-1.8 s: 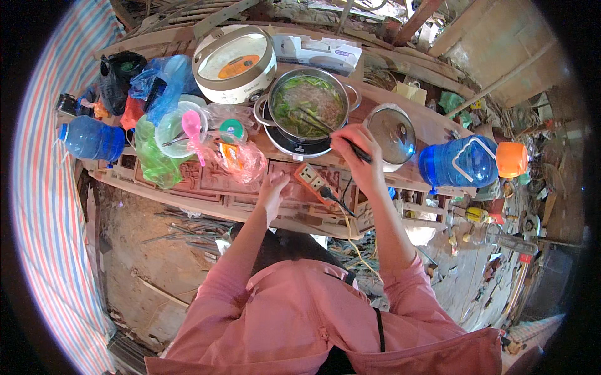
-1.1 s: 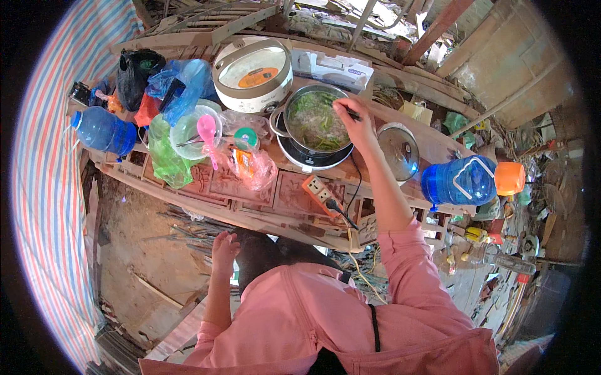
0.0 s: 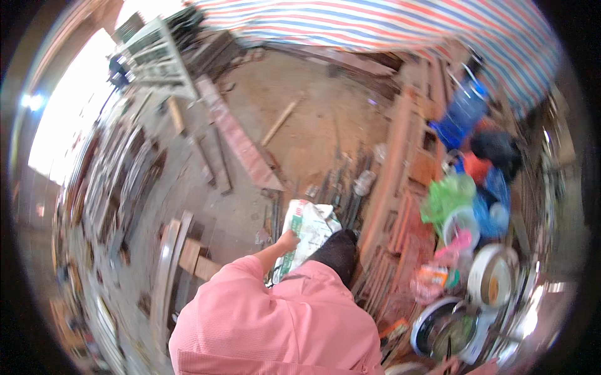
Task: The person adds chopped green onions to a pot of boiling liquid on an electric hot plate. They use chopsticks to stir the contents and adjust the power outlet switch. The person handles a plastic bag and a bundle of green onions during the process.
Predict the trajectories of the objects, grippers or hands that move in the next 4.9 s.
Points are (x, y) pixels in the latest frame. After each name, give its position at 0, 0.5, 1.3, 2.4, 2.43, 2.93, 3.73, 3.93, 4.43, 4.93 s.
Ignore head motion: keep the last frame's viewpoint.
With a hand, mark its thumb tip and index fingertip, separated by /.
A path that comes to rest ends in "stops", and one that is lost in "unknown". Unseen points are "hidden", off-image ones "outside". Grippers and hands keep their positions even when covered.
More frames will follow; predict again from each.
black chopsticks: (449, 349) hidden hidden hidden hidden hidden hidden hidden hidden (492, 351)
left hand: (301, 241)/(296, 237) (292, 240)/(290, 242) (268, 270)/(270, 271) (278, 268)/(281, 270) (278, 264)/(281, 267) (266, 267)/(267, 267) (271, 256)/(272, 257) (277, 245)/(277, 245) (279, 252)/(279, 252) (277, 249)/(277, 247)
right hand: (451, 345)/(454, 340) (431, 223)/(431, 219) (401, 176)/(402, 173) (364, 157)/(366, 155) (363, 157)/(364, 155) (334, 151)/(337, 149) (387, 150)/(389, 150) (413, 157)/(414, 157) (487, 190)/(485, 191) (503, 348)/(501, 343)

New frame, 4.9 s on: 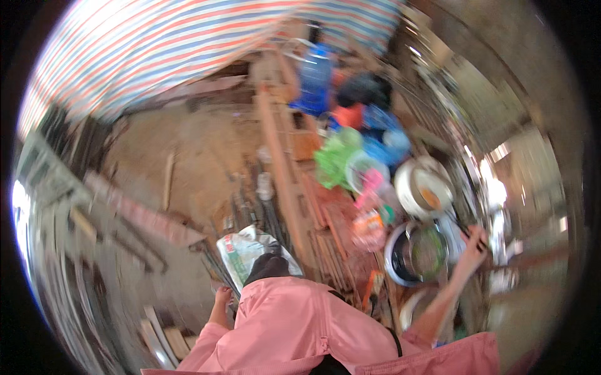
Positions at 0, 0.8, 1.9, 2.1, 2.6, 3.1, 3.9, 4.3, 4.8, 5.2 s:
black chopsticks: (471, 238) (442, 268) (444, 280) (427, 291) (414, 306) (395, 344) (387, 346) stops
left hand: (232, 290)/(231, 288) (233, 259)/(233, 256) (236, 253)/(237, 251) (249, 252)/(249, 250) (351, 265)/(350, 264) (377, 262)/(375, 265) (377, 259)/(377, 264) (378, 259)/(378, 264) (376, 269)/(372, 267) (378, 270)/(372, 264)
right hand: (479, 229)/(473, 227) (444, 267)/(444, 267) (442, 283)/(445, 280) (420, 295)/(426, 291) (407, 309)/(415, 304) (391, 349)/(394, 346) (385, 352)/(385, 348) stops

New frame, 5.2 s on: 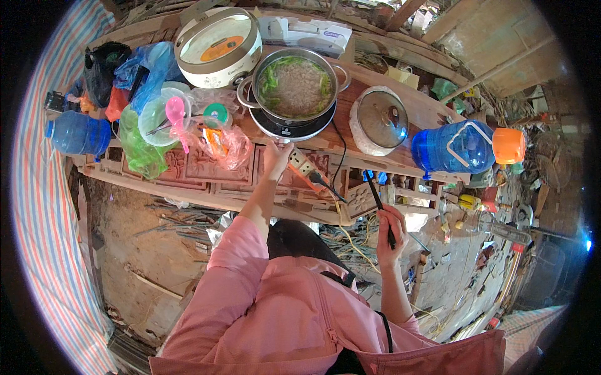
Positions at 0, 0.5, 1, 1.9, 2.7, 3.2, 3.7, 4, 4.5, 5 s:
black chopsticks: (381, 208) (381, 208) (379, 208) (376, 209) (378, 209) (376, 211) (373, 212) (369, 225) (344, 271) (320, 290)
left hand: (292, 144)/(282, 145) (290, 144)/(284, 143) (291, 141)/(286, 146) (290, 145)/(280, 145) (290, 143)/(288, 147) (290, 142)/(289, 146) (286, 155)/(281, 154) (270, 152)/(271, 155) (262, 142)/(266, 145) (274, 131)/(279, 136)

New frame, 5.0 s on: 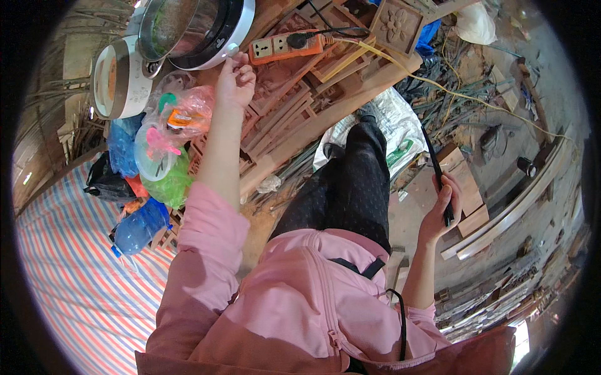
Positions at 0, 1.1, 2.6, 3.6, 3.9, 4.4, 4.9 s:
black chopsticks: (438, 172) (481, 111) (473, 102) hidden hidden hidden hidden
left hand: (230, 57)/(239, 54) (246, 51)/(252, 50) (248, 51)/(255, 55) (305, 233)/(309, 234) (322, 245)/(326, 243) (327, 246)/(330, 244) (334, 246)/(337, 243)
right hand: (449, 186)/(445, 177) (501, 131)/(492, 120) (484, 118)/(478, 109) outside outside outside outside

